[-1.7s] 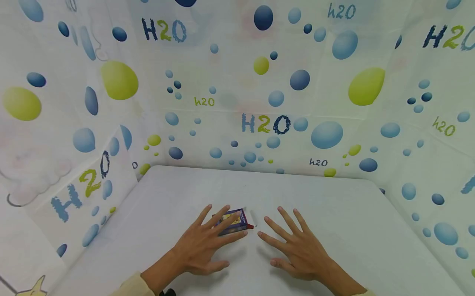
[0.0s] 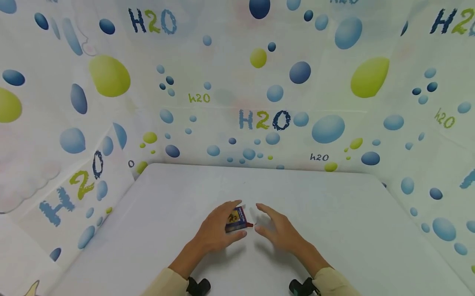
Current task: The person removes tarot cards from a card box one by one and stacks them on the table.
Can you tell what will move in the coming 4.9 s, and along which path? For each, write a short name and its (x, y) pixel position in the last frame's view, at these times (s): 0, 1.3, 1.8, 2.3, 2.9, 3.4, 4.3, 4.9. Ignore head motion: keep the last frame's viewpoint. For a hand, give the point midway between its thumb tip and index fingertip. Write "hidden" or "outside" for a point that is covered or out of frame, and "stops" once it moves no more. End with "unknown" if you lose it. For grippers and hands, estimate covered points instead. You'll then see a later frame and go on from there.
purple tarot card box: (233, 220) (234, 218) (235, 219) (237, 221) (241, 226) (242, 221) stops
left hand: (238, 216) (235, 217) (236, 219) (239, 223) (243, 226) (246, 221) stops

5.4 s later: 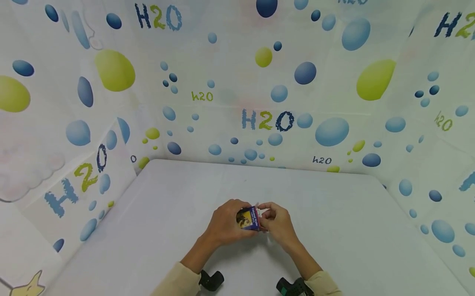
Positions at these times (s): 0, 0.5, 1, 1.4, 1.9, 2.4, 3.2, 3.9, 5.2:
purple tarot card box: (245, 219) (245, 218) (245, 219) (245, 219) (244, 217) (244, 217) (242, 216) (239, 214) (235, 211)
left hand: (248, 220) (248, 220) (248, 220) (248, 219) (247, 218) (247, 218) (246, 217) (243, 215) (239, 211)
right hand: (253, 214) (252, 214) (253, 214) (252, 214) (253, 213) (254, 211) (256, 210) (259, 209) (266, 212)

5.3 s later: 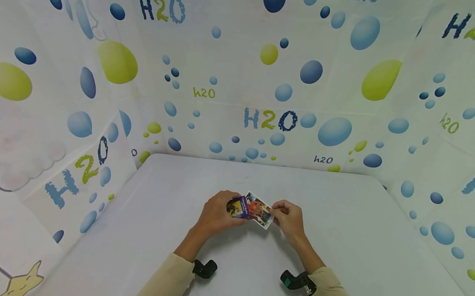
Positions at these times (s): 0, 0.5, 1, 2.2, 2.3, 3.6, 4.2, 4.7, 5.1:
tarot card with red figure: (259, 210) (261, 214) (263, 217) (265, 218) (265, 218) (273, 217) (274, 221) stops
right hand: (265, 210) (264, 211) (262, 210) (263, 212) (263, 212) (271, 212) (274, 217) (276, 221) (278, 223)

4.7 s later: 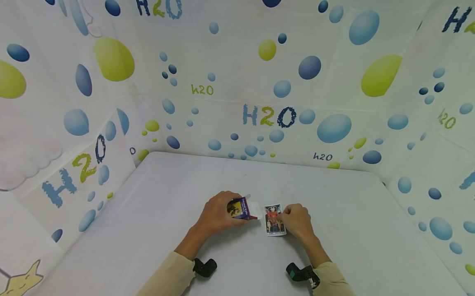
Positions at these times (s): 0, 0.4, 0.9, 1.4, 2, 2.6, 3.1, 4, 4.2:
right hand: (275, 218) (277, 220) (276, 221) (275, 220) (277, 217) (265, 206) (255, 208) (248, 214) (248, 215)

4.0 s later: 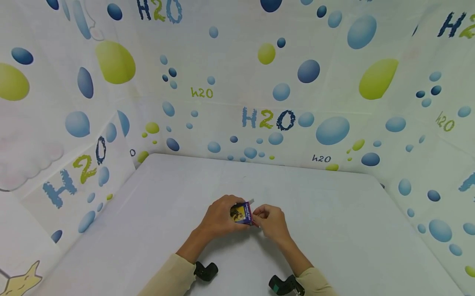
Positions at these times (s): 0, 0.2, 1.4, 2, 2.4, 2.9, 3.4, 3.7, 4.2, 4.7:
right hand: (247, 216) (247, 217) (248, 210) (251, 210) (255, 209) (255, 208) (256, 207) (255, 207) (256, 207) (260, 207)

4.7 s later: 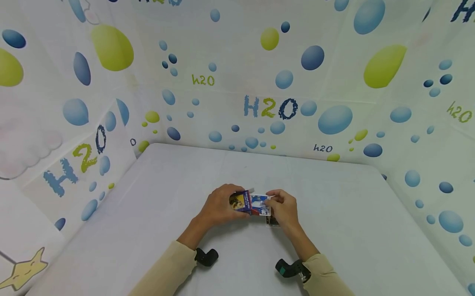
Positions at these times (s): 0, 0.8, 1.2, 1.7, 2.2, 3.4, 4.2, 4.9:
tarot card with blue and white picture: (259, 205) (262, 203) (261, 205) (261, 206) (261, 207) (276, 202) (289, 207) (286, 209)
right hand: (261, 197) (268, 199) (262, 200) (260, 199) (260, 200) (276, 196) (289, 202) (286, 204)

